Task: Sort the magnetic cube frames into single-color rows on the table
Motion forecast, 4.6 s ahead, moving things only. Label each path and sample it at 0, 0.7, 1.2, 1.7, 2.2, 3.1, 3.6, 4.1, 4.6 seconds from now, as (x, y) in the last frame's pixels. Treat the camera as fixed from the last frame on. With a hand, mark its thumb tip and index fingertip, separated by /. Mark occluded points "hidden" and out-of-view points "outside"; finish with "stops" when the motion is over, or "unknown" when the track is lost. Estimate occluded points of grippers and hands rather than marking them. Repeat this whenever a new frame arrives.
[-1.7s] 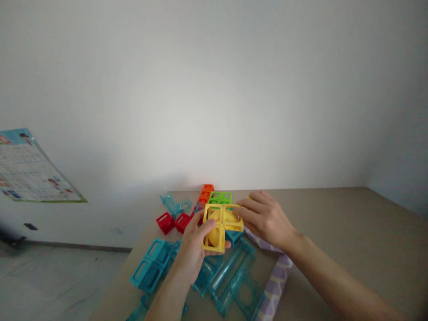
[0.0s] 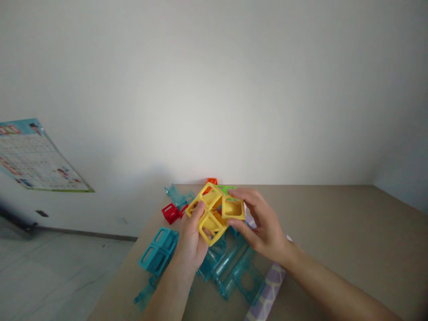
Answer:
yellow cube frame block: (207, 213) (215, 213) (225, 212) (226, 210) (224, 214) (257, 197) (304, 203) (313, 209) (308, 225)
single yellow cube frame: (233, 209) (234, 215) (236, 206) (235, 200) (234, 205) (268, 189) hidden hidden hidden
left hand: (207, 199)/(208, 197) (208, 206)/(198, 197) (209, 206)/(205, 194) (220, 208)/(218, 201) (226, 216)/(214, 203) (221, 214)/(211, 196) (233, 222)/(227, 209) (234, 224)/(231, 218) (228, 219)/(224, 215)
right hand: (230, 222)/(232, 196) (226, 214)/(227, 194) (232, 206)/(236, 182) (231, 208)/(228, 189) (230, 218)/(223, 193) (264, 206)/(258, 191) (305, 213)/(303, 197) (321, 214)/(311, 204) (317, 225)/(320, 235)

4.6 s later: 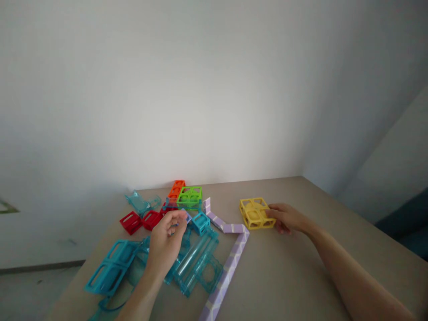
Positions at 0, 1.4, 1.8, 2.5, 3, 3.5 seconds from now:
bent purple snake puzzle: (219, 223) (213, 203) (191, 179) (184, 189) stops
straight purple snake puzzle: (226, 275) (220, 248) (218, 278) hidden hidden hidden
lavender cube frame: (187, 218) (187, 218) (187, 218) (187, 218) (183, 216) (200, 184)
left hand: (188, 218)/(186, 216) (208, 253)/(216, 244) (220, 281)/(229, 271) (217, 300)/(225, 297) (218, 304)/(226, 302) (138, 212)/(143, 208)
right hand: (264, 212)/(267, 220) (232, 226)/(232, 228) (205, 188)/(213, 184) (197, 193)/(196, 187) (183, 224)/(187, 224) (204, 180)/(202, 187)

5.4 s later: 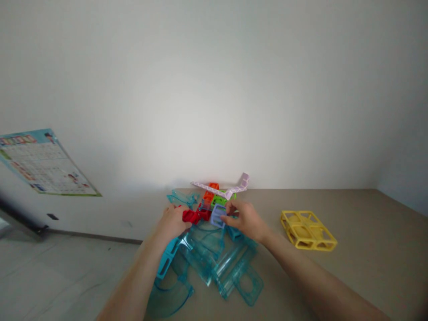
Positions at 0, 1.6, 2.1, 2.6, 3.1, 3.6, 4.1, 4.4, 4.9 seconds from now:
lavender cube frame: (219, 216) (219, 228) stops
red cube frame: (189, 216) (178, 218) stops
blue cube frame: (173, 248) (158, 225) (139, 223) (166, 219) (195, 216) (198, 217) (194, 236) (192, 251) (182, 230)
blue cube frame: (165, 266) (159, 258) (152, 245) (195, 245) (223, 201) (216, 211) (211, 230) (210, 244) (187, 208)
left hand: (190, 224)/(193, 217) (152, 220)/(166, 238) (143, 219)/(152, 224) unknown
right hand: (222, 218)/(227, 215) (173, 293)/(174, 283) (175, 290)/(177, 282) (191, 260)/(192, 233) (227, 213)/(220, 186) (221, 222)/(212, 203) (211, 243)/(202, 218) (207, 259)/(200, 227) (230, 214)/(228, 204)

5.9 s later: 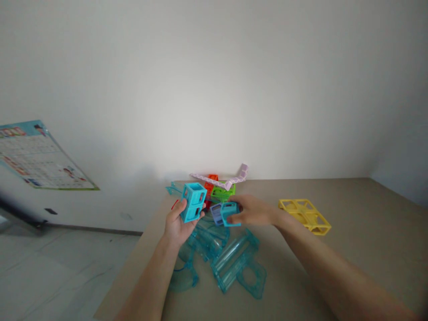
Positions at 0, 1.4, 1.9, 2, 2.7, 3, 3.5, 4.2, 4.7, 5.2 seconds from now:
blue cube frame: (191, 211) (195, 214) (196, 214) (196, 216) (200, 202) (219, 213) (210, 206) (276, 200) (271, 209) (261, 203)
blue cube frame: (195, 194) (212, 207) (212, 206) (212, 204) (219, 209) (233, 230) (224, 222) (282, 215) (279, 219) (275, 216)
blue cube frame: hidden (231, 201) (230, 198) (228, 195) (238, 216) (247, 248) (240, 241) (294, 233) (291, 233) (289, 229)
left hand: (188, 199)/(195, 196) (212, 223)/(204, 202) (211, 223)/(201, 202) (210, 222)/(199, 202) (208, 217)/(192, 186) (217, 227)/(205, 190) (206, 217)/(203, 201) (209, 216)/(216, 196) (173, 202)/(180, 193) (158, 204)/(164, 196)

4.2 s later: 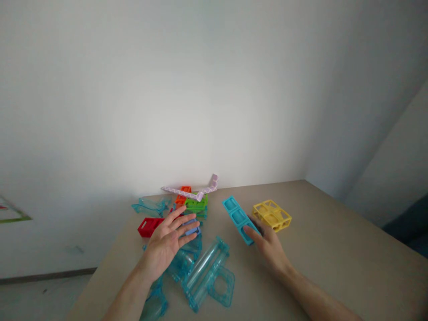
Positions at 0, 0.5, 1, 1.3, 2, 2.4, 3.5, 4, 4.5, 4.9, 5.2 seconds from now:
yellow cube frame block: (272, 215) (272, 215) (262, 210) (261, 208) (269, 215) stops
blue cube frame: (232, 206) (231, 214) (217, 208) stops
blue cube frame: (250, 233) (249, 233) (244, 227) stops
green cube frame: (191, 207) (191, 207) (191, 207) (191, 207) (191, 207) (191, 207) (172, 218) (153, 207) (152, 224) (148, 214) (148, 210)
green cube frame: (202, 207) (202, 207) (202, 207) (202, 207) (200, 208) (201, 206) (188, 213) (191, 212) (190, 211) (193, 211) (201, 206)
green cube frame: hidden hidden hidden hidden hidden hidden (178, 203) (169, 221) stops
green cube frame: hidden hidden hidden hidden hidden hidden (171, 208) (157, 223) (162, 211) stops
left hand: (177, 230)/(185, 208) (137, 221)/(146, 210) (119, 226)/(126, 215) (112, 226)/(119, 218) (168, 227)/(167, 213) (168, 226)/(172, 207) (180, 222)/(172, 201) (158, 206)/(148, 196) (147, 203)/(155, 206) (138, 208)/(146, 205) (142, 205)/(149, 200)
right hand: (244, 224)/(242, 214) (243, 231)/(249, 217) (260, 214)/(258, 208) (257, 208)/(259, 203) (199, 220)/(198, 212) (202, 211)/(201, 210) (179, 214)/(191, 213) (186, 218)/(186, 207) (184, 213)/(184, 204) (197, 195)/(193, 192) (198, 210)/(193, 204)

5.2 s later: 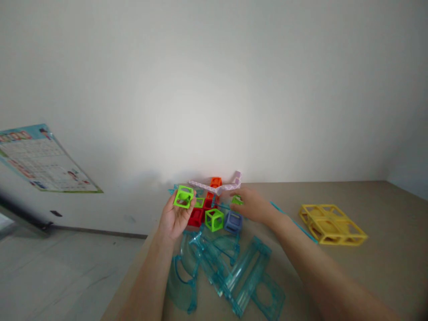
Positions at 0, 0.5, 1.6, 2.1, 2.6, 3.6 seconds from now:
green cube frame: (184, 198) (193, 201) (197, 202) (194, 199) (198, 202) (201, 206)
green cube frame: (237, 201) (232, 206) hidden hidden hidden (256, 205)
green cube frame: (214, 219) (214, 219) hidden (227, 187) (219, 197) (217, 201)
left hand: (179, 193)/(185, 188) (189, 198)/(193, 191) (193, 196)/(198, 194) (199, 206)/(192, 189) (208, 211)/(196, 193) (211, 208)/(207, 197)
right hand: (233, 204)/(227, 197) (225, 208)/(221, 200) unknown

